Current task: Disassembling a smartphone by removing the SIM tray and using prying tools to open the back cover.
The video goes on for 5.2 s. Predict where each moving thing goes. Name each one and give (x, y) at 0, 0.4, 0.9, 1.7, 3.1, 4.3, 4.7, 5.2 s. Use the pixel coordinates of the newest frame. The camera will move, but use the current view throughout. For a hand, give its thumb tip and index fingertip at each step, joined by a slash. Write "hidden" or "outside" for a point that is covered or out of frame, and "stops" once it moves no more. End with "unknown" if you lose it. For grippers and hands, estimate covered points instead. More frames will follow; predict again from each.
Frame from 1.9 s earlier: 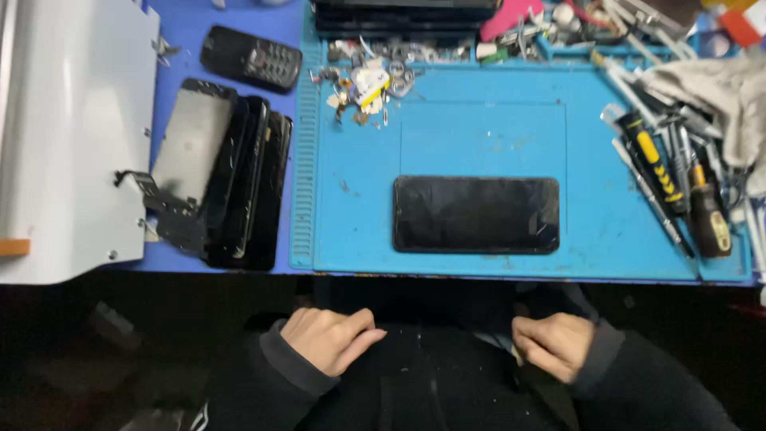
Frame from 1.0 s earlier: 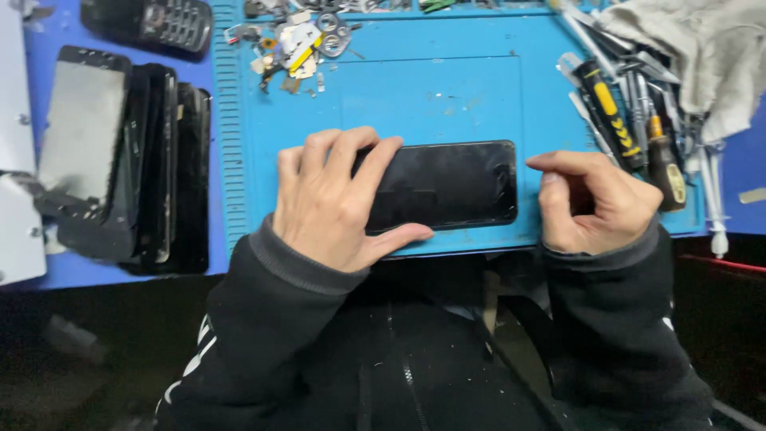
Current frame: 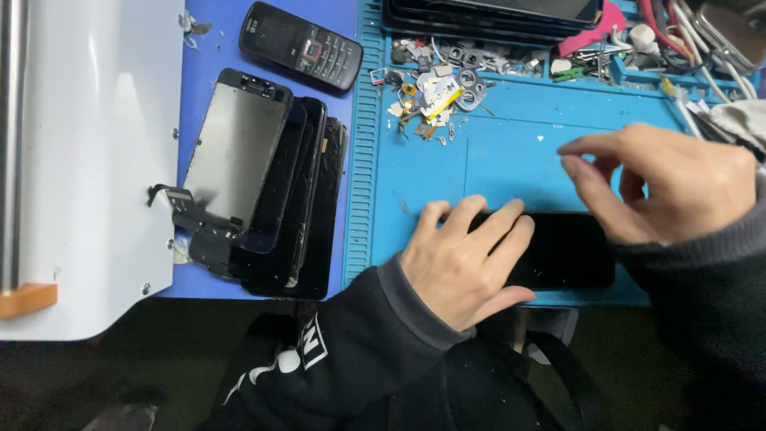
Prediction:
dark smartphone with cracked screen: (534, 250) (542, 244) (544, 255) hidden (552, 296) (552, 296) (582, 269) (596, 292)
thin SIM ejector pin: hidden hidden hidden hidden (468, 167) (533, 246) (636, 226) (648, 263)
left hand: (525, 298)/(527, 221) (530, 294)/(533, 215) (531, 299)/(531, 229) (544, 301)/(529, 241) (473, 194)/(470, 201) (527, 257)/(523, 252) (534, 303)/(538, 213) (545, 317)/(585, 260)
right hand: (574, 173)/(576, 146) (650, 333)/(637, 307) (477, 115)/(478, 99) (414, 93)/(433, 80) (473, 143)/(472, 145) (537, 249)/(535, 224) (642, 232)/(653, 223) (655, 265)/(671, 253)

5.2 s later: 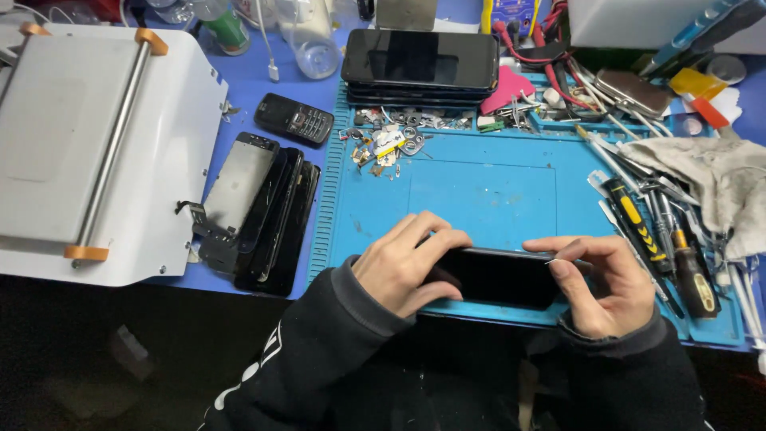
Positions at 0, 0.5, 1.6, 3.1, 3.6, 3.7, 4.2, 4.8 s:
dark smartphone with cracked screen: (493, 275) (492, 277) (481, 246) (474, 233) stops
thin SIM ejector pin: (552, 260) (578, 275) (590, 224) (459, 242) stops
left hand: (456, 298)/(465, 240) (458, 285)/(436, 230) (463, 286)/(466, 235) (448, 254)/(441, 233) stops
right hand: (558, 260)/(568, 250) (571, 276)/(592, 277) (589, 237)/(601, 236) (460, 245)/(471, 238) (463, 247)/(467, 242) (463, 246)/(467, 241) (464, 244)/(469, 241) (465, 238)/(467, 237)

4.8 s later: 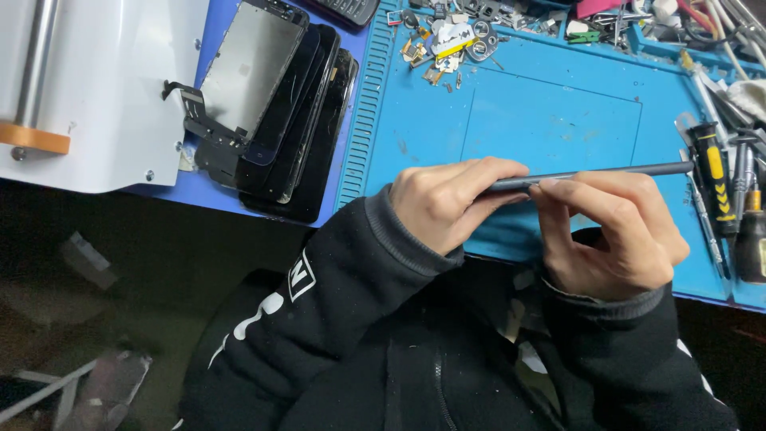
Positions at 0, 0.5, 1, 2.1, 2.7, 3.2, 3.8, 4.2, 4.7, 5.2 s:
dark smartphone with cracked screen: (574, 177) (598, 170) (602, 174) (603, 177) (604, 173) (597, 175) (586, 174) (584, 171) (582, 162) (536, 211)
thin SIM ejector pin: (535, 183) hidden hidden hidden hidden hidden (538, 184) (552, 175) (623, 180) (635, 85)
left hand: (513, 198)/(520, 169) (519, 189)/(531, 154) (522, 191)/(531, 163) (523, 198)/(534, 169) (518, 196)/(534, 172) (517, 194)/(529, 169) (518, 192)/(525, 166) (523, 195)/(528, 167) (529, 186)/(523, 155) (480, 206)/(464, 178)
right hand: (543, 181)/(557, 181) (559, 202)/(552, 171) (568, 203)/(551, 180) (566, 203)/(553, 170) (561, 203)/(547, 171) (545, 200)/(545, 177) (539, 188)/(561, 173) (544, 179)/(567, 169) (627, 184)/(633, 168) (638, 88)/(652, 76)

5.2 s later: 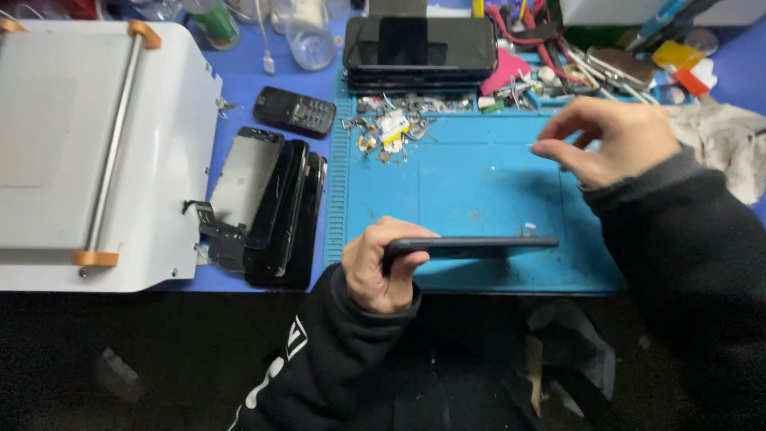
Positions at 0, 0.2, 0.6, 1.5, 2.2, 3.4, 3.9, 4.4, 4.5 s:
dark smartphone with cracked screen: (472, 247) (476, 244) (478, 238) (419, 204) (412, 197) (364, 200) (360, 201) (450, 249) (457, 252)
thin SIM ejector pin: (531, 146) (494, 144) (499, 159) stops
SIM card tray: hidden hidden hidden hidden (476, 248) (488, 218) (415, 196) stops
left hand: (429, 251)/(416, 233) (435, 252)/(421, 234) (455, 275)/(428, 253) (429, 210)/(404, 172) (435, 213)/(402, 176) (375, 219)/(323, 188) (357, 215)/(325, 186) (414, 216)/(458, 198) (375, 196)/(453, 182)
right hand: (540, 147)/(547, 137) (498, 150)/(504, 139) (577, 183)/(561, 208) (491, 217)/(474, 191) (486, 252)/(478, 249) (514, 205)/(511, 206) (456, 171)/(444, 163) (506, 210)/(483, 194) (511, 216)/(500, 198)

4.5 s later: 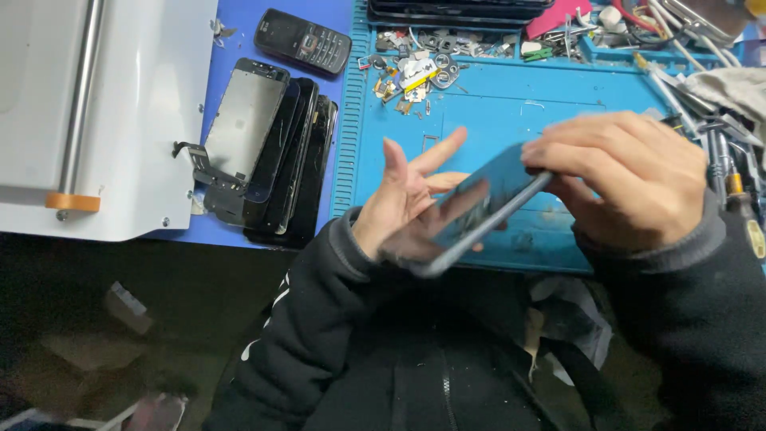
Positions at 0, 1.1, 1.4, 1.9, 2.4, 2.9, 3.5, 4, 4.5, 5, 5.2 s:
dark smartphone with cracked screen: (473, 213) (491, 160) (487, 173) (463, 177) (451, 167) (436, 159) (449, 143) (434, 161) (426, 185) stops
left hand: (382, 140)/(476, 128) (471, 201)/(471, 155) (484, 211)/(481, 152) (486, 221)/(484, 166) (448, 173)/(447, 124) (428, 168)/(422, 133) (441, 170)/(430, 119) (466, 217)/(427, 126) (480, 249)/(447, 139) (484, 250)/(452, 130) (483, 249)/(452, 131)
right hand: (543, 174)/(534, 152) (533, 213)/(546, 190) (520, 243)/(532, 203) (486, 300)/(494, 216) (510, 227)/(511, 193) (515, 226)/(513, 192) (516, 229)/(519, 188) (510, 225)/(518, 204) (505, 237)/(506, 213) (484, 248)/(518, 186) (488, 253)/(506, 201)

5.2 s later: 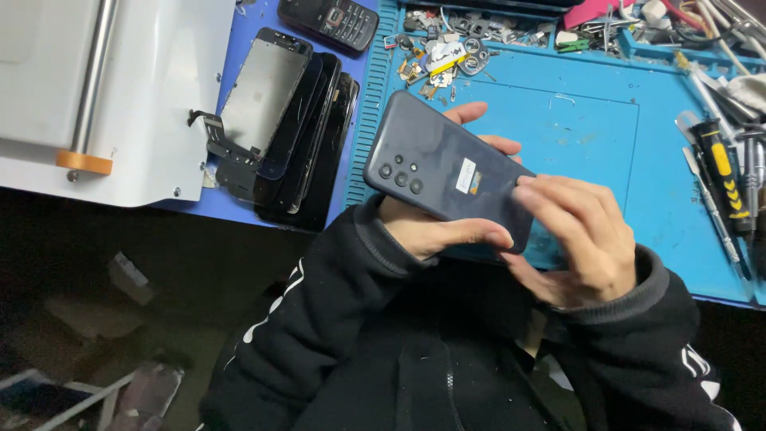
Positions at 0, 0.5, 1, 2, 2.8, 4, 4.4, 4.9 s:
dark smartphone with cracked screen: (452, 171) (484, 200) (546, 176) (564, 222) (559, 244) (525, 196) (524, 198) (521, 203)
slim metal prying tool: (713, 213) (713, 213) (713, 213) (713, 213) (743, 254) (756, 254) (729, 242) (724, 254)
left hand: (501, 243)/(478, 118) (492, 180)/(493, 108) (402, 141)/(504, 132) (528, 234)/(537, 205) (513, 248)/(519, 223) (492, 202)/(487, 182) (499, 207)/(491, 180) (501, 213)/(501, 187)
right hand: (504, 247)/(531, 194) (565, 203)/(611, 145) (588, 207)/(625, 212) (754, 200)/outside (738, 243)/(740, 243) (704, 221)/(694, 229) (682, 220)/(685, 223) (682, 222)/(682, 232)

